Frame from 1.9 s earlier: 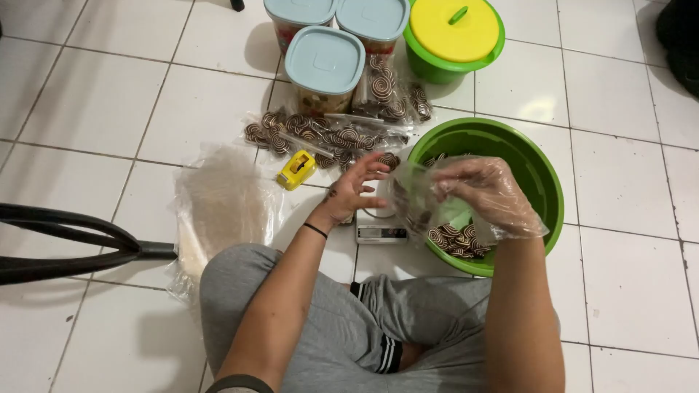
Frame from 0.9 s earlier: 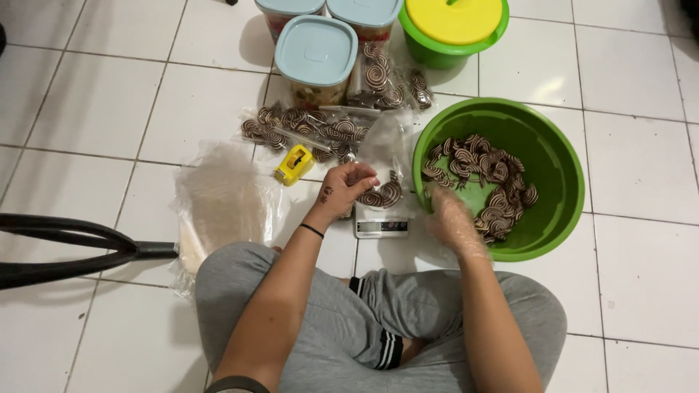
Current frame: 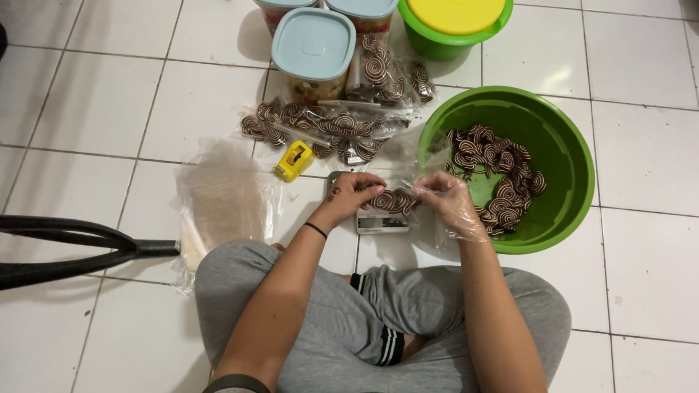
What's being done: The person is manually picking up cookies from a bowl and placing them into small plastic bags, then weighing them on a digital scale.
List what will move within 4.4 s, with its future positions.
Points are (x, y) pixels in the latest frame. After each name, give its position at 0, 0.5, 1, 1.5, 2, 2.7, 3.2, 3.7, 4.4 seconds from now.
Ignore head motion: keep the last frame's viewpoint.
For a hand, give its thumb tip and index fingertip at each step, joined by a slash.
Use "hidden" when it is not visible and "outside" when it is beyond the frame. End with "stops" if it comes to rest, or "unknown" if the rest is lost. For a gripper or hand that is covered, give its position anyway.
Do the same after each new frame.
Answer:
clear plastic bag of swirl cookies: (395, 190) (395, 191) (380, 180) (381, 186) (381, 186) (376, 187) (374, 188) (374, 189) (364, 190)
left hand: (382, 190)/(382, 184) (379, 183)/(379, 183) (370, 171)/(357, 172) (352, 191)/(349, 184) (358, 184)/(355, 183) (358, 186)/(353, 186) (358, 186)/(354, 186) (355, 192)/(348, 189) (337, 155)/(348, 176)
right hand: (411, 194)/(418, 186) (415, 181)/(417, 182) (423, 177)/(422, 173) (421, 184)/(422, 181) (395, 242)/(401, 236) (395, 244)/(396, 239) (385, 197)/(404, 201) (387, 185)/(406, 177) (380, 192)/(378, 192)

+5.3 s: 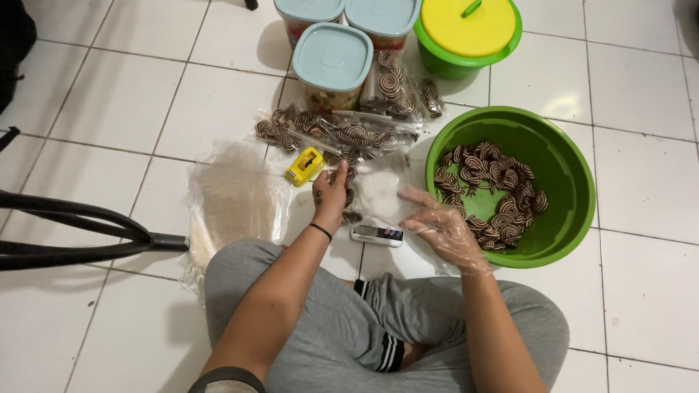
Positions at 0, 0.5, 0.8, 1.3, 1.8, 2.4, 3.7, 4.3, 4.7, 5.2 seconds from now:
clear plastic bag of swirl cookies: (369, 192) (380, 206) (380, 210) (381, 206) (349, 160) (336, 141) (362, 187) (358, 187) (362, 187) (365, 183)
small yellowish sachet: hidden hidden hidden hidden hidden hidden (372, 187) (356, 192) (353, 187) (352, 183)
left hand: (343, 162)/(343, 178) (361, 170)/(361, 189) (369, 179)/(363, 195) (370, 174)/(364, 188) (312, 140)/(321, 157) (297, 130)/(308, 143) (353, 153)/(349, 157) (353, 154)/(349, 158) (351, 153)/(343, 163) (332, 151)/(337, 162)
right hand: (402, 225)/(401, 232) (399, 214)/(395, 214) (409, 203)/(392, 214) (425, 206)/(417, 196) (416, 206)/(419, 191) (354, 211)/(357, 210) (369, 196)/(381, 191) (352, 197)/(362, 198) (375, 197)/(372, 185) (364, 212)/(395, 166)

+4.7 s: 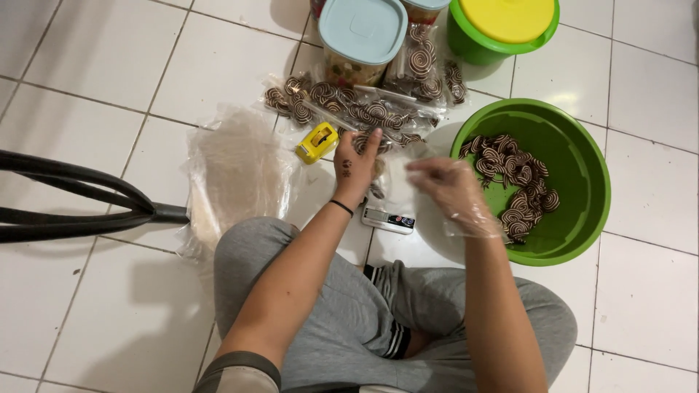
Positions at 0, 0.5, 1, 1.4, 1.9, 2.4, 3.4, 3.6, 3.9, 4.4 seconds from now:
clear plastic bag of swirl cookies: (388, 168) (390, 164) (428, 198) (414, 193) (415, 199) (420, 207) (421, 206) (423, 197) (427, 191) (424, 196)
small yellowish sachet: (378, 167) (376, 163) (422, 216) (406, 210) (403, 218) (410, 227) (420, 227) (424, 219) (430, 219) (422, 220)
left hand: (382, 131)/(368, 140) (361, 126)/(360, 138) (423, 187)/(421, 187) (405, 164)/(404, 188) (408, 171)/(404, 193) (422, 184)/(410, 204) (416, 168)/(412, 193) (414, 161)/(413, 186) (417, 168)/(419, 173) (411, 167)/(416, 172)
right hand: (408, 180)/(405, 168) (396, 195)/(430, 150) (477, 173)/(467, 180) (429, 204)/(430, 193) (437, 193)/(438, 191) (438, 201)/(464, 185) (508, 131)/(518, 122) (472, 181)/(466, 157) (450, 187)/(452, 185) (450, 186)/(447, 187)

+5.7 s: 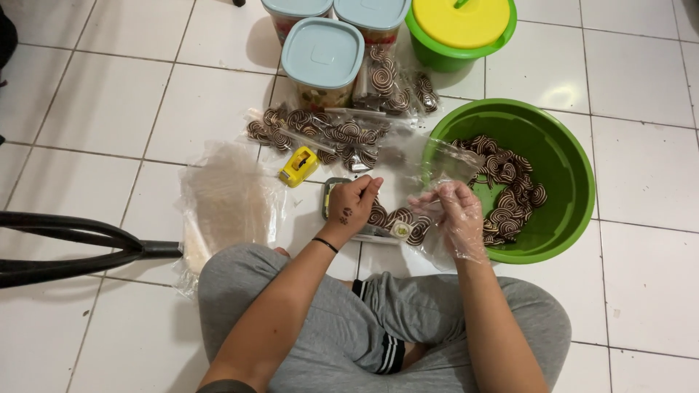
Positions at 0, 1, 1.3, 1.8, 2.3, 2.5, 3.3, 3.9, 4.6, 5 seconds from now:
clear plastic bag of swirl cookies: (404, 205) (394, 210) (394, 206) (392, 208) (391, 217) (390, 225) (392, 218) (390, 210) (392, 211) (390, 221)
left hand: (379, 177)/(371, 202) (368, 189)/(381, 190) (371, 198)/(382, 192) (375, 192)/(379, 181) (381, 209)/(385, 202) (381, 211)/(386, 214) (381, 205)/(386, 201) (365, 192)/(379, 188) (374, 204)/(377, 194) (380, 209)/(386, 208)
right hand: (448, 185)/(442, 190) (437, 216)/(422, 202) (441, 204)/(418, 191) (422, 199)/(423, 191) (405, 211)/(404, 205) (396, 221)/(396, 207) (419, 206)/(416, 202) (431, 208)/(427, 199) (419, 207)/(418, 200) (409, 212)/(407, 207)

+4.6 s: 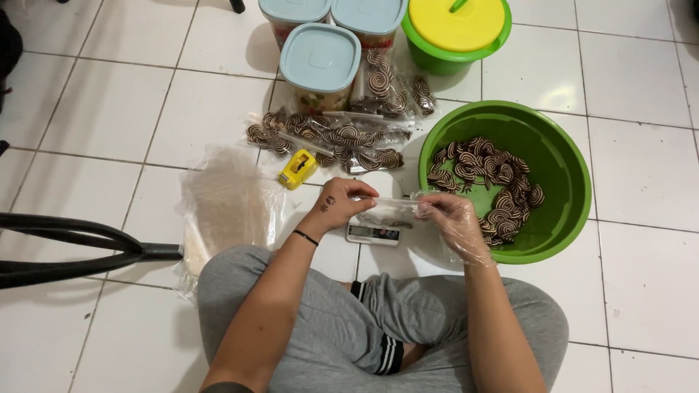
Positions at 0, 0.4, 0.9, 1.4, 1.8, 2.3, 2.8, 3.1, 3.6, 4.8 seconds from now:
left hand: (373, 206)/(376, 196) (378, 211)/(385, 209) (372, 200)/(378, 195) (363, 195)/(377, 192) (373, 202)/(376, 186) (370, 204)/(369, 199) (372, 204)/(377, 199) (367, 201)/(374, 192) (372, 203)/(375, 187) (380, 219)/(384, 215)
right hand: (417, 208)/(416, 201) (408, 213)/(406, 208) (422, 209)/(419, 205) (429, 213)/(422, 203) (418, 210)/(417, 202) (413, 209)/(410, 206) (409, 213)/(404, 205) (418, 212)/(412, 203) (413, 211)/(411, 199) (403, 219)/(402, 210)

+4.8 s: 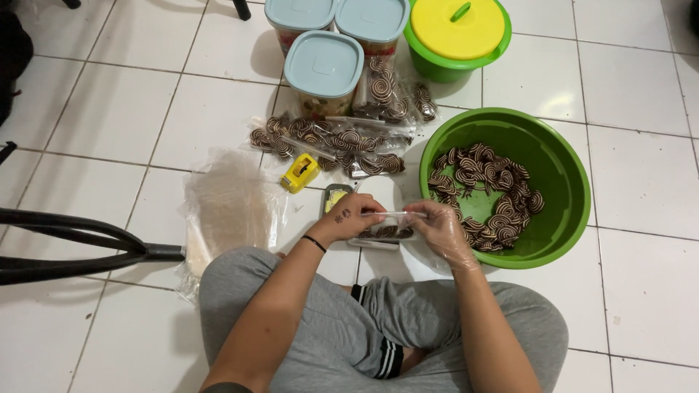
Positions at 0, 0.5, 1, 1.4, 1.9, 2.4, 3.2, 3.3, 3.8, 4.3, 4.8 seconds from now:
clear plastic bag of swirl cookies: (388, 226) (388, 230) (387, 225) (385, 224) (372, 242) (314, 243) (287, 212) (287, 215) (284, 223) stops
left hand: (381, 221)/(384, 217) (374, 210)/(378, 209) (367, 202)/(377, 195) (370, 211)/(376, 202) (363, 221)/(366, 219) (289, 197)/(290, 197) (287, 182)/(292, 181) (288, 181)/(293, 182) (284, 184)/(285, 183) (287, 193)/(285, 193) (284, 194)/(282, 194)
right hand: (403, 221)/(402, 213) (414, 214)/(413, 215) (422, 215)/(418, 203) (408, 219)/(409, 214) (385, 231)/(382, 225) (328, 236)/(322, 231) (293, 200)/(292, 199) (294, 201)/(292, 198) (286, 207)/(289, 198) stops

